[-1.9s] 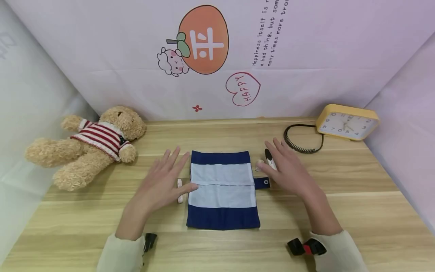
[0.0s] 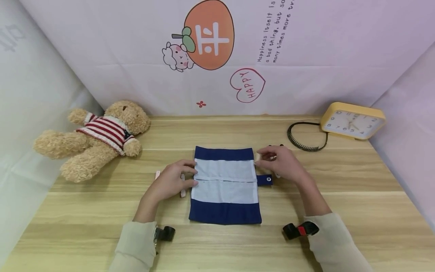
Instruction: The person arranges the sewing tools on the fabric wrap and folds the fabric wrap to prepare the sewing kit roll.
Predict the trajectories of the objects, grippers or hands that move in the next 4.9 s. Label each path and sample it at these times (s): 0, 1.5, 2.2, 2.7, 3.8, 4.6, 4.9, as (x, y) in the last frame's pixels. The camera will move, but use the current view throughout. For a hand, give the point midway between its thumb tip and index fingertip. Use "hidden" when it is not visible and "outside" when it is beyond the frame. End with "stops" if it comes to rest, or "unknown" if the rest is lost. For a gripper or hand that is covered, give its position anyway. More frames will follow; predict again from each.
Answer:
small beige thread spool: (258, 158) (216, 162) (205, 170) (201, 171) (200, 180) stops
left hand: (202, 178) (202, 179) (200, 178) (200, 176) (200, 176) (204, 168) (207, 165)
right hand: (261, 158) (218, 161) (207, 171) (205, 171) (204, 174) (211, 166) (221, 163)

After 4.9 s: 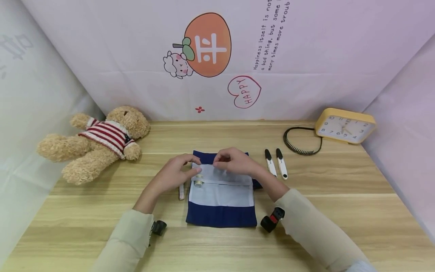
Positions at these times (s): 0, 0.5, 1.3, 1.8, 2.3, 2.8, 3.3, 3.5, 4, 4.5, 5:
white thread snips with black cap: (282, 164) (282, 164) (282, 164) (282, 164) (281, 164) (280, 163) (279, 152) (274, 149) (260, 150) (245, 150) (233, 149)
left hand: (205, 167) (212, 169) (217, 175) (215, 180) (214, 180) (213, 181) stops
right hand: (219, 165) (235, 157) (266, 147) (279, 148) (280, 153) (280, 152) (281, 139) (278, 136) (266, 136) (252, 136) (239, 135)

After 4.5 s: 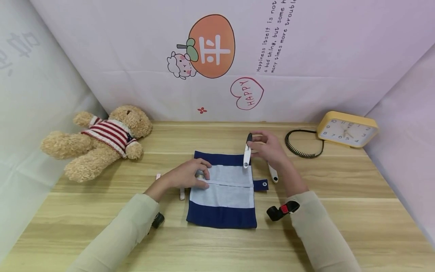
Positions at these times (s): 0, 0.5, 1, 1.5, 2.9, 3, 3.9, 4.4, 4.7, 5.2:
white thread snips with black cap: (247, 151) (235, 150) (219, 158) (213, 162) (213, 176) (213, 177) (212, 181) stops
left hand: (212, 184) (212, 184) (211, 183) (211, 183) (211, 183) (212, 183) (214, 182) (218, 179) (221, 179) (223, 180)
right hand: (254, 138) (241, 137) (225, 144) (218, 150) (217, 163) (217, 164) (221, 163) (242, 155) (257, 152) (274, 149)

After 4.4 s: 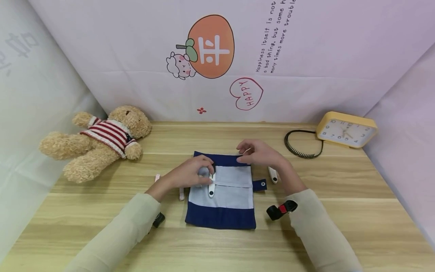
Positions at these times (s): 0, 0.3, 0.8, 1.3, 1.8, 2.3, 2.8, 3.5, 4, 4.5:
white thread snips with black cap: (273, 172) (273, 172) (273, 172) (273, 172) (271, 166) (269, 166) (266, 166) (262, 153) (247, 152) (230, 156)
right hand: (242, 155) (257, 152) (274, 149) (275, 156) (273, 157) (269, 156) (271, 155) (265, 141) (251, 139) (234, 142)

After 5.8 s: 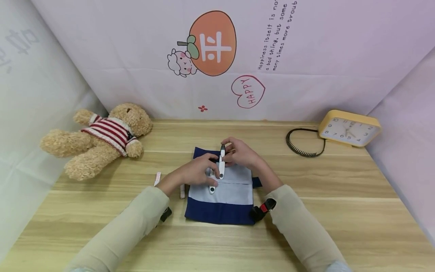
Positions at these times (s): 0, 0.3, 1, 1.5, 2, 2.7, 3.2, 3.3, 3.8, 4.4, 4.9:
white thread snips with black cap: (222, 162) (224, 163) (222, 174) (222, 180) stops
left hand: (222, 183) (222, 183) (222, 182) (222, 182) (221, 181) (206, 169) (190, 164) (187, 164) (174, 165) (168, 175) (166, 173)
right hand: (226, 151) (227, 153) (226, 163) (225, 169) (226, 168) (234, 165) (241, 168) (242, 169) (239, 173) (238, 179) (238, 183)

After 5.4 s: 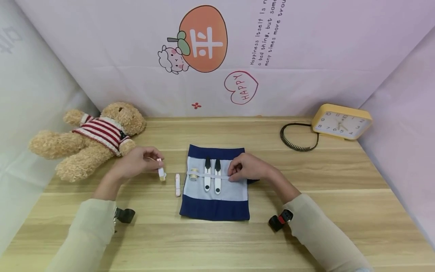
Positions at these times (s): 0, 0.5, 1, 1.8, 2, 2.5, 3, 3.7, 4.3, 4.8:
pale pink sewing tool with gold end: (161, 170) (179, 159) (197, 161) (210, 156) (212, 155) (220, 158) (226, 167) stops
left hand: (167, 164) (181, 158) (195, 159) (215, 155) (219, 153) (226, 156) (230, 161) stops

